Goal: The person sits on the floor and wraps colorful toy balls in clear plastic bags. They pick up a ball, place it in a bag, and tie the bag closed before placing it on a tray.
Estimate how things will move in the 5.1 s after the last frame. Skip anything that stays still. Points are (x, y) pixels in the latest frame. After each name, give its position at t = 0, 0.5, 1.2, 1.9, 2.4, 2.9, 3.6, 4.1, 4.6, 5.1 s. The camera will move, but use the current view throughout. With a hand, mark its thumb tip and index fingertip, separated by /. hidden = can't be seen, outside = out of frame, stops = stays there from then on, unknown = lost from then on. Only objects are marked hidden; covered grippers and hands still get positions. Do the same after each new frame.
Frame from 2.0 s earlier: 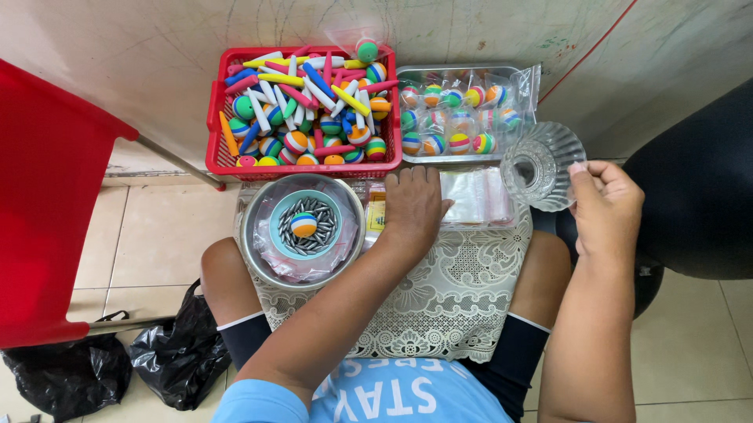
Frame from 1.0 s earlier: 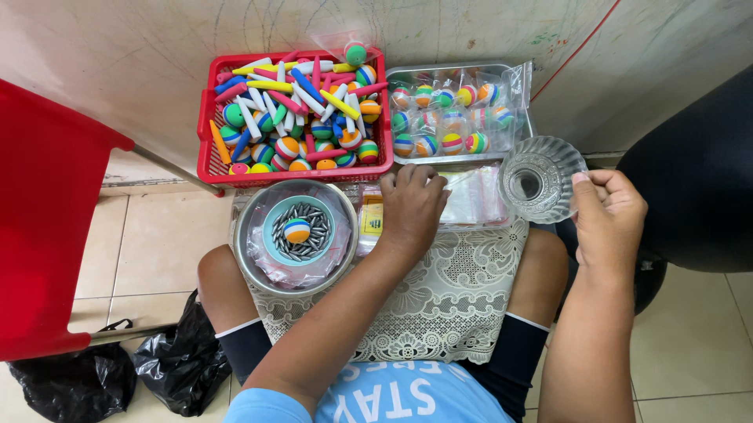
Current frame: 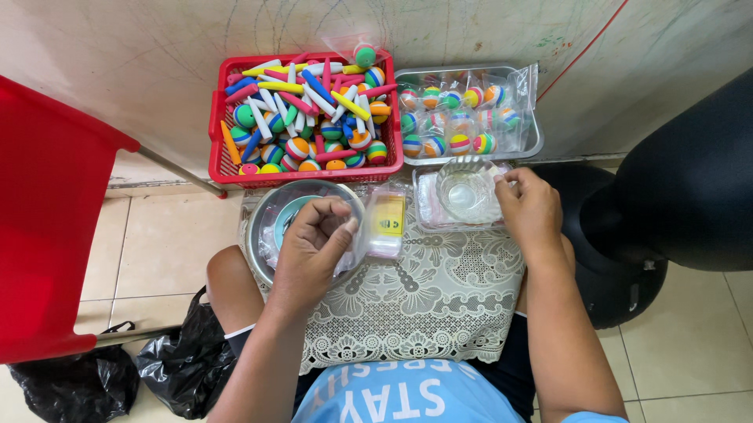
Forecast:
small clear plastic bag: (347, 229) (375, 219) (389, 254) (384, 259) (402, 257) (399, 259) (399, 269) (392, 274) (390, 268) (396, 260)
left hand: (354, 224)/(347, 213) (383, 232)/(370, 202) (376, 250)/(366, 237) (389, 281)/(364, 214) (410, 278)/(395, 234) (406, 274)/(405, 241) (410, 279)/(414, 232) (405, 280)/(400, 236) (371, 270)/(372, 267) (401, 280)/(393, 232)
right hand: (501, 182)/(501, 183) (383, 253)/(395, 243) (417, 240)/(411, 237) (405, 239)/(413, 267) (465, 250)/(438, 238) (424, 272)/(413, 256) (423, 284)/(404, 263) (397, 294)/(380, 287) (420, 282)/(398, 280) (400, 303)/(375, 258)

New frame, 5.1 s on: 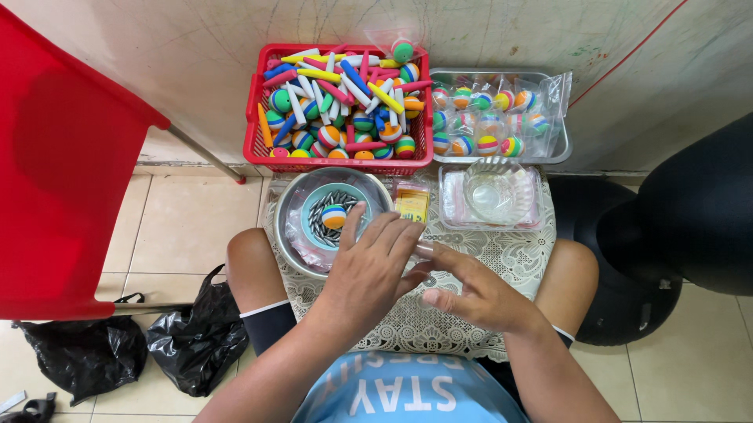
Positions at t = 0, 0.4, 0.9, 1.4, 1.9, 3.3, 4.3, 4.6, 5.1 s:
small clear plastic bag: (421, 253) (422, 254) (392, 244) (261, 227) (330, 220) (382, 221) (401, 222) (403, 228) (406, 231)
orange, white and blue striped ball: (333, 216) (333, 216) (333, 216) (332, 217) (370, 188) (374, 235) (399, 240) (396, 249) (400, 247)
left hand: (423, 273)/(420, 224) (424, 268)/(426, 233) (403, 254)/(391, 228) (269, 232)/(268, 204) (361, 242)/(325, 199) (389, 233)/(387, 191) (419, 259)/(406, 225) (408, 231)/(405, 222) (396, 221)/(397, 215)
right hand: (425, 293)/(401, 249) (423, 289)/(397, 247) (430, 280)/(410, 241) (345, 235)/(334, 210) (372, 205)/(390, 178) (378, 236)/(378, 232) (427, 212)/(424, 210) (425, 218)/(422, 215) (424, 221)/(416, 224)

